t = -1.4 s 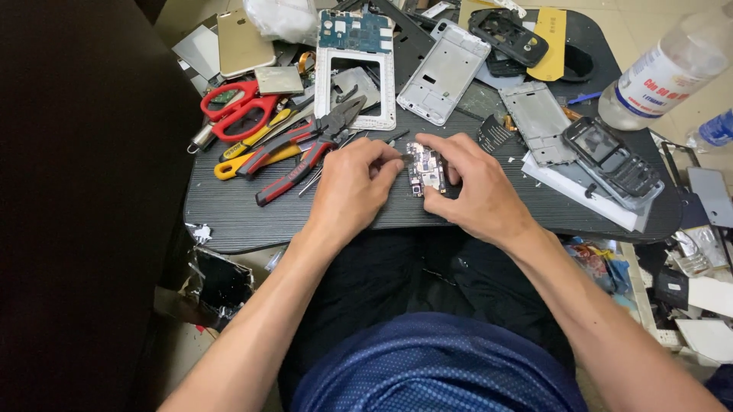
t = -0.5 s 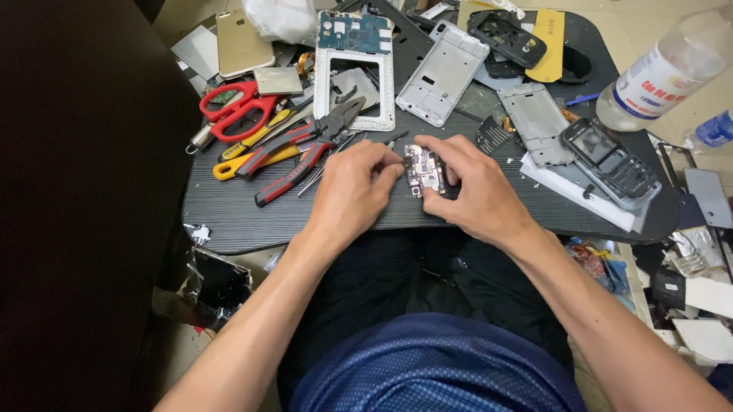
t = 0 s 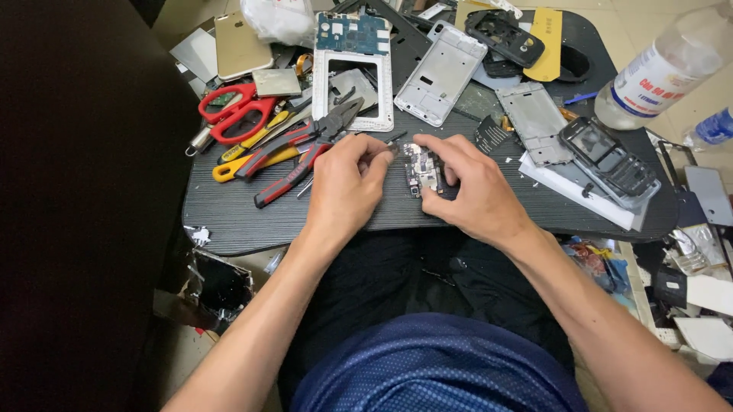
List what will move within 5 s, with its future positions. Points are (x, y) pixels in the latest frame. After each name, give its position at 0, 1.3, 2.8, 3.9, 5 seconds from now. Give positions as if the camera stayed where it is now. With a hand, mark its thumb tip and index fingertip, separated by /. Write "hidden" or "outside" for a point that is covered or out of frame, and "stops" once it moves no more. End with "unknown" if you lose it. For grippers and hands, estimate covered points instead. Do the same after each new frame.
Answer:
small phone circuit board: (423, 169) (435, 167) (443, 173) (443, 174) (435, 178)
curved metal tweezers: (309, 184) (343, 152) (392, 151) (400, 161) hidden
left hand: (384, 159)/(387, 154) (339, 175)/(323, 163) (386, 165)/(389, 169) (397, 159)/(385, 164) (407, 173)/(388, 178)
right hand: (426, 194)/(417, 136) (426, 170)/(435, 144) (419, 196)/(436, 148) (424, 179)/(437, 155) (432, 183)/(424, 164)

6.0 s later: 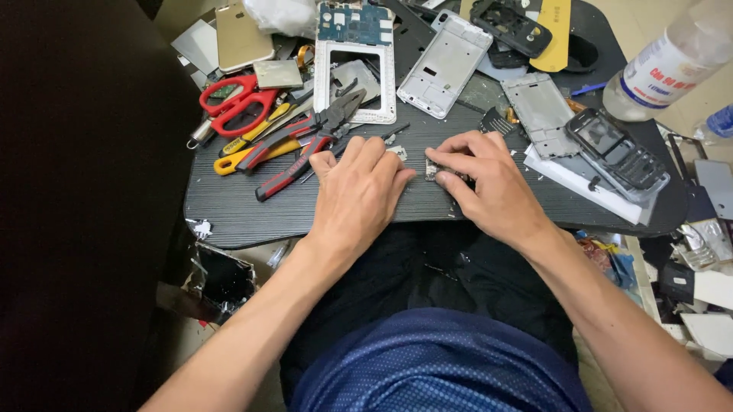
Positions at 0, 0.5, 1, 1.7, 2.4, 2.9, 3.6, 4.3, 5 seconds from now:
left hand: (410, 169)/(394, 175) (410, 169)/(394, 175) (411, 169)/(393, 176) (409, 167)/(391, 174) (409, 170)/(392, 174) (409, 165)/(393, 169) (409, 154)/(387, 150) (406, 169)/(390, 159) (404, 167)/(389, 167)
right hand: (437, 176)/(429, 158) (437, 177)/(429, 158) (440, 175)/(428, 156) (439, 176)/(427, 156) (440, 175)/(428, 155) (440, 174)/(429, 154) (430, 166)/(447, 139) (433, 200)/(424, 155) (422, 197)/(422, 150)

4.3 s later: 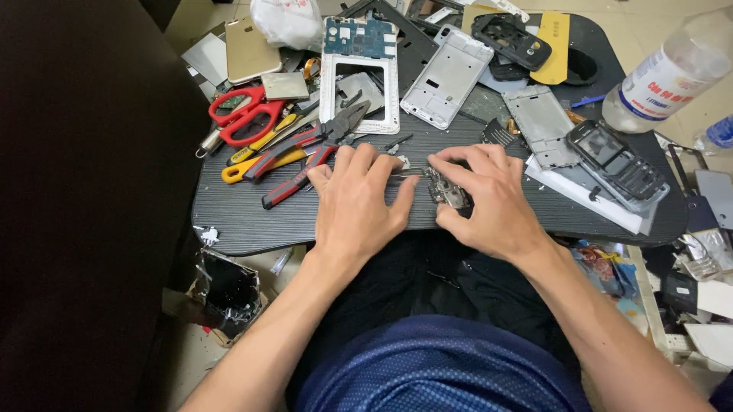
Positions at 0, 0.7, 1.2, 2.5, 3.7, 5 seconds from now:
right hand: (438, 209)/(430, 165) (428, 206)/(428, 160) (426, 207)/(426, 161) (423, 200)/(440, 163) (429, 202)/(436, 175) (430, 198)/(438, 171)

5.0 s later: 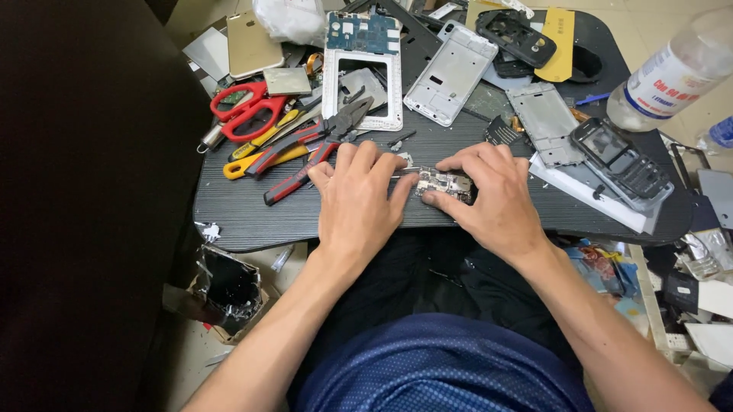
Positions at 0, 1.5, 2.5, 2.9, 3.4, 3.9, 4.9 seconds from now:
small phone circuit board: (443, 184) (442, 187) (436, 186) (433, 185) (433, 184) (419, 185) (420, 183)
left hand: (411, 177)/(400, 168) (412, 178)/(401, 175) (410, 165)/(395, 165) (412, 171)/(398, 158) (400, 171)/(390, 158) stops
right hand: (429, 195)/(438, 168) (424, 200)/(433, 173) (419, 193)/(434, 172) (438, 177)/(437, 172) (439, 174)/(441, 177) (426, 171)/(437, 184) (428, 172)/(428, 173)

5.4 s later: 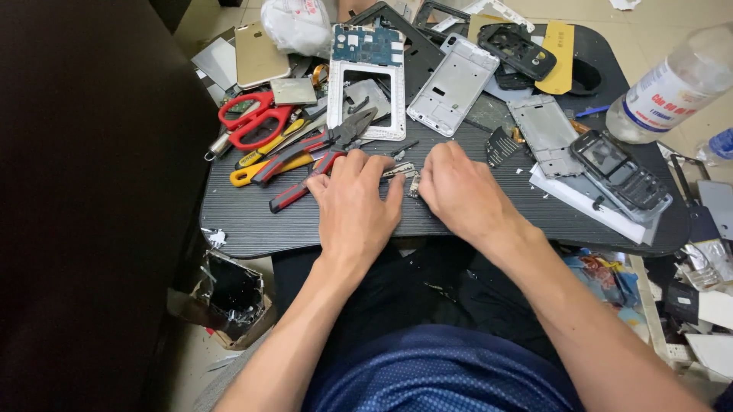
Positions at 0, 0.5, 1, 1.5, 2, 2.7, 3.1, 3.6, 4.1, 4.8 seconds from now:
small phone circuit board: (417, 185) (429, 177) (429, 180) (430, 178) stops
left hand: (398, 178)/(391, 165) (398, 182)/(395, 171) (398, 180)/(393, 171) (398, 178)/(393, 170) (401, 181)/(396, 173) (403, 177)/(397, 169) (401, 174)/(396, 168) (404, 175)/(398, 170) (403, 172)/(395, 168) (412, 181)/(405, 176)
right hand: (427, 166)/(434, 177) (427, 183)/(442, 171) stops

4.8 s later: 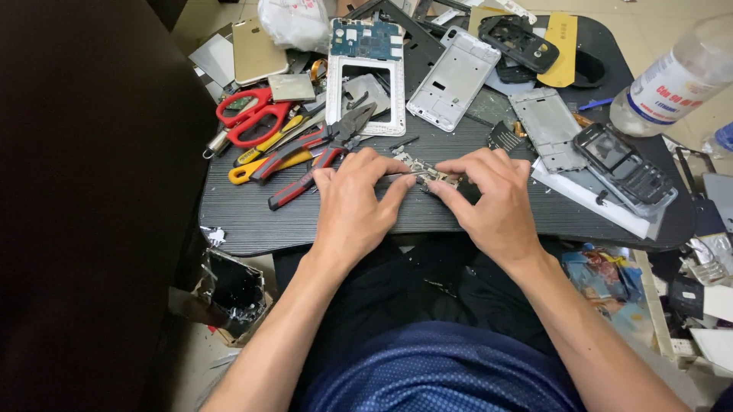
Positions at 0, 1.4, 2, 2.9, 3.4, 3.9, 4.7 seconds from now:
small phone circuit board: (435, 175) (435, 177) (447, 175) (448, 178) (448, 176) (447, 175) (453, 166)
curved metal tweezers: (401, 174) (376, 154) (404, 168) (404, 170) (399, 169) (402, 169) (396, 163)
left hand: (413, 178)/(406, 173) (390, 154)/(380, 146) (400, 172)/(396, 168) stops
right hand: (430, 182)/(437, 168) (432, 187)/(446, 168) (430, 187)/(465, 171) (430, 189)/(464, 173) (430, 188)/(465, 172) (427, 185)/(464, 171) (445, 183)/(461, 158)

